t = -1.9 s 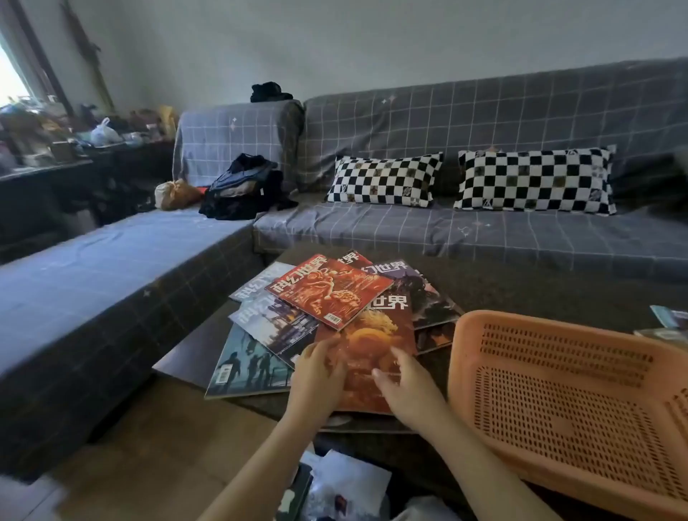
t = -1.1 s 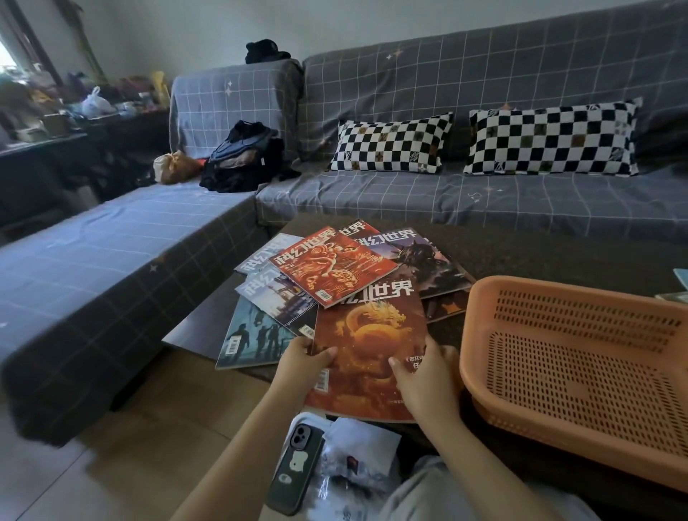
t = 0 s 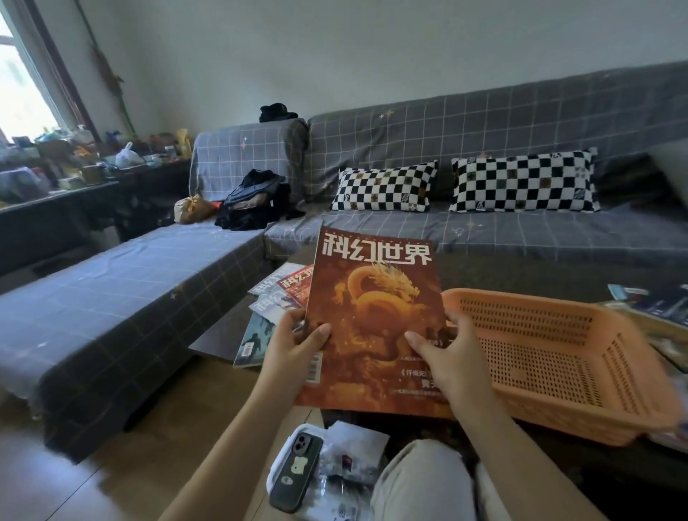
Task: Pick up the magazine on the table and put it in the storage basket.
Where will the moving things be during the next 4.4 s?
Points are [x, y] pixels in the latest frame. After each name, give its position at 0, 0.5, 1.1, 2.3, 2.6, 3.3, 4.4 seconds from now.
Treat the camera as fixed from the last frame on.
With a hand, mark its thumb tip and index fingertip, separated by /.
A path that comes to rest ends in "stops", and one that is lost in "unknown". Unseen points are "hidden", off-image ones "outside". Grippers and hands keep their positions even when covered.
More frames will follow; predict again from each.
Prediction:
golden dragon cover magazine: [376, 317] [517, 295] [528, 327] [520, 309] stops
bright red-orange ornate cover magazine: [300, 286] [300, 286] [300, 286] [300, 286] [300, 286] [327, 280] [408, 255]
left hand: [326, 321]/[316, 316] [471, 288]/[460, 282] [486, 334]/[474, 325] [475, 284]/[471, 279] [428, 267]/[423, 263] [329, 301]/[309, 300] [373, 277]/[371, 272]
right hand: [405, 326]/[441, 306] [552, 302]/[588, 287] [559, 345]/[582, 329] [525, 291]/[547, 275] [450, 263]/[457, 252] [356, 292]/[365, 287] [435, 260]/[440, 254]

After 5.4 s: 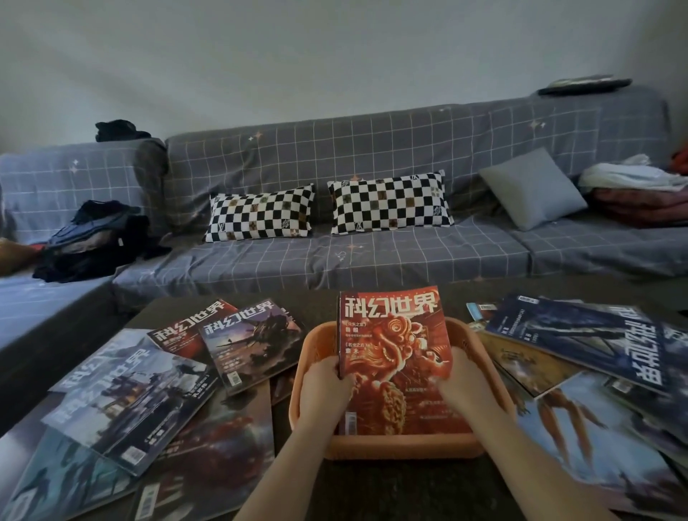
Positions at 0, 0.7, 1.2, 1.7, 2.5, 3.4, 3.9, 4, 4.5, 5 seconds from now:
bright red-orange ornate cover magazine: [396, 360] [391, 360] [384, 345] [384, 345] [384, 345] [384, 345] hidden hidden hidden hidden
purple magazine with spiked statue head: [253, 343] [253, 343] [253, 343] [253, 343] [262, 338] [323, 318] [392, 356] [392, 359] stops
left hand: [350, 368]/[351, 363] [345, 368]/[349, 376] [313, 341]/[305, 327] [238, 344]/[239, 335] [231, 346]/[231, 340] [274, 338]/[279, 326] [347, 361]/[347, 345] [344, 361]/[350, 347] [345, 364]/[351, 362] [352, 363]/[360, 362]
right hand: [427, 369]/[431, 359] [422, 373]/[420, 367] [377, 338]/[392, 312] [276, 327]/[279, 313] [277, 328]/[298, 317] [349, 303]/[363, 291] [414, 346]/[426, 332] [416, 352]/[427, 340] [428, 363]/[436, 355] [426, 360]/[428, 362]

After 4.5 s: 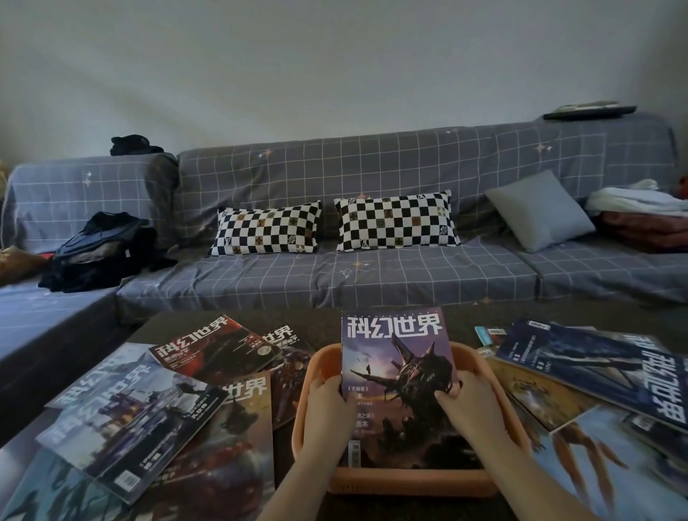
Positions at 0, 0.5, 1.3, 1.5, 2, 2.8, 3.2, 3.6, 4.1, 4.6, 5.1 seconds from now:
purple magazine with spiked statue head: [400, 387] [399, 389] [402, 388] [402, 388] [402, 385] [413, 379] [413, 379] [413, 379] [413, 379] [413, 379] hidden
pale blue futuristic city cover magazine: [133, 424] [133, 424] [133, 424] [133, 424] [133, 424] [133, 424] [133, 424] [134, 424] [130, 425] [218, 375] [393, 367]
left hand: [350, 390]/[357, 388] [358, 390]/[366, 388] [358, 386]/[366, 390] [359, 389]/[364, 394] [364, 390]/[370, 390] [199, 409]/[201, 391] [130, 453]/[119, 443] [120, 454]/[103, 454] [85, 487]/[73, 471] [156, 444]/[151, 414] [343, 401]/[328, 372]
right hand: [437, 391]/[445, 382] [434, 388]/[437, 390] [437, 389]/[441, 392] [438, 387]/[441, 392] [437, 389]/[440, 392] [235, 393]/[235, 380] [188, 416]/[199, 402] [191, 410]/[220, 384] [191, 433]/[214, 425] [265, 404]/[274, 384] [432, 389]/[438, 368]

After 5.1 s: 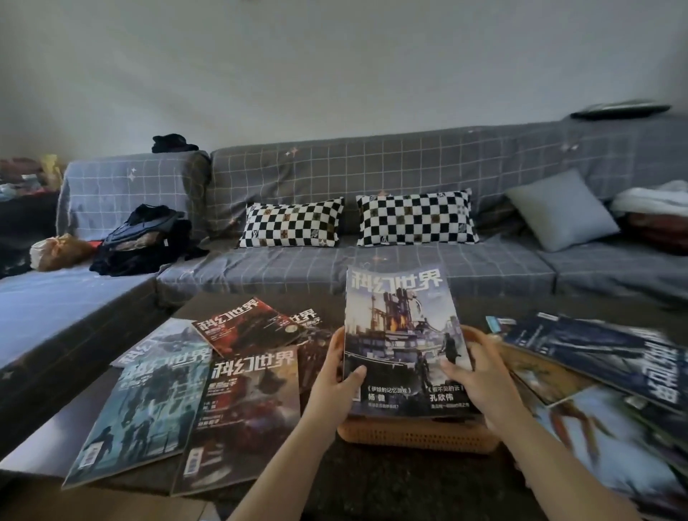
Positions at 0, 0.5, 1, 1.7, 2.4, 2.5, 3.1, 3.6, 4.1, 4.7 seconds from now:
pale blue futuristic city cover magazine: [405, 338] [417, 351] [414, 358] stops
brown magazine with glossy red machine: [243, 414] [243, 414] [243, 414] [243, 414] [243, 414] [243, 414] [243, 414] [243, 418] [231, 388] [375, 344]
left hand: [362, 363]/[349, 341] [379, 375]/[371, 354] [367, 368]/[372, 373] [368, 366]/[369, 377] [299, 371]/[299, 357] [282, 380]/[283, 366] [219, 435]/[213, 427] [203, 452]/[203, 444] [174, 437]/[175, 425] [327, 371]/[328, 360]
right hand: [438, 357]/[445, 341] [448, 374]/[447, 357] [448, 375]/[453, 377] [445, 374]/[451, 378] [348, 366]/[358, 348] [324, 376]/[330, 357] [277, 436]/[290, 413] [282, 439]/[294, 427] [271, 412]/[281, 397] [409, 367]/[418, 352]

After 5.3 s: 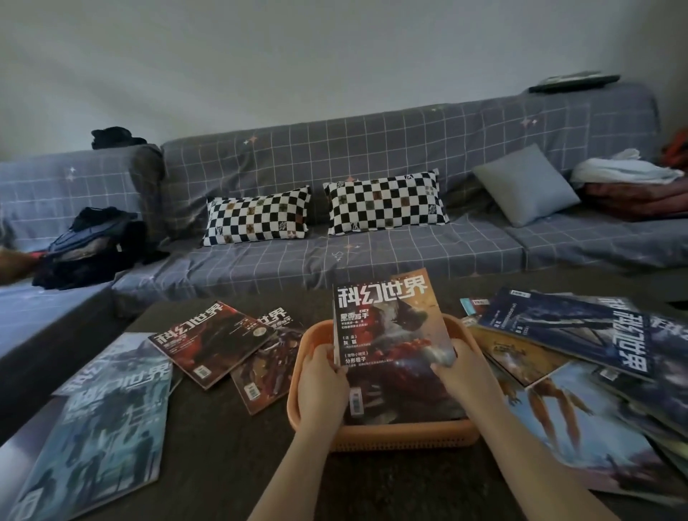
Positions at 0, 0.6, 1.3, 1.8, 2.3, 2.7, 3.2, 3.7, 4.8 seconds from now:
red and black cloaked figure magazine: [212, 341] [212, 341] [212, 341] [212, 341] [212, 341] [210, 339] [214, 338] [220, 316] [391, 346]
left hand: [342, 362]/[333, 344] [345, 366]/[336, 344] [343, 366]/[352, 367] [325, 341]/[315, 325] [213, 350]/[207, 342] [206, 360]/[195, 355] [191, 366]/[182, 356] [175, 366]/[169, 348] [345, 373]/[344, 354]
right hand: [431, 358]/[438, 350] [431, 361]/[432, 369] [422, 369]/[430, 364] [391, 339]/[399, 325] [253, 326]/[256, 325] [239, 330]/[252, 334] [244, 337]/[267, 332] [254, 332]/[258, 320] [423, 370]/[430, 344]

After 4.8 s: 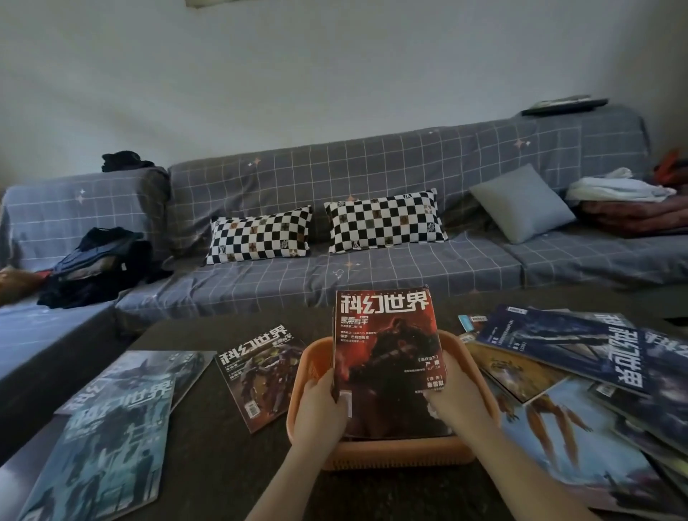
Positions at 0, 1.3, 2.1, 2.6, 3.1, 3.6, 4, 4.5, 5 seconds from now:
red and black cloaked figure magazine: [389, 362] [390, 367] [409, 354] [409, 354] [409, 354] [409, 354] [409, 354] hidden hidden
dark armored soldier cover magazine: [264, 375] [264, 375] [264, 375] [276, 375] [261, 367] [208, 346] [281, 343] [389, 358] [391, 367]
left hand: [344, 389]/[343, 371] [374, 385]/[343, 369] [258, 359]/[261, 351] [242, 364]/[229, 368] [239, 369]/[227, 353] [172, 357]/[168, 341] [243, 353]/[238, 333] [351, 349]/[341, 334] [347, 353]/[350, 348]
right hand: [420, 386]/[427, 360] [418, 372]/[423, 373] [300, 338]/[300, 326] [285, 352]/[301, 341] [278, 348]/[290, 340] [239, 325]/[250, 315] [311, 321]/[314, 307] [417, 341]/[423, 330] [420, 355]/[432, 333]

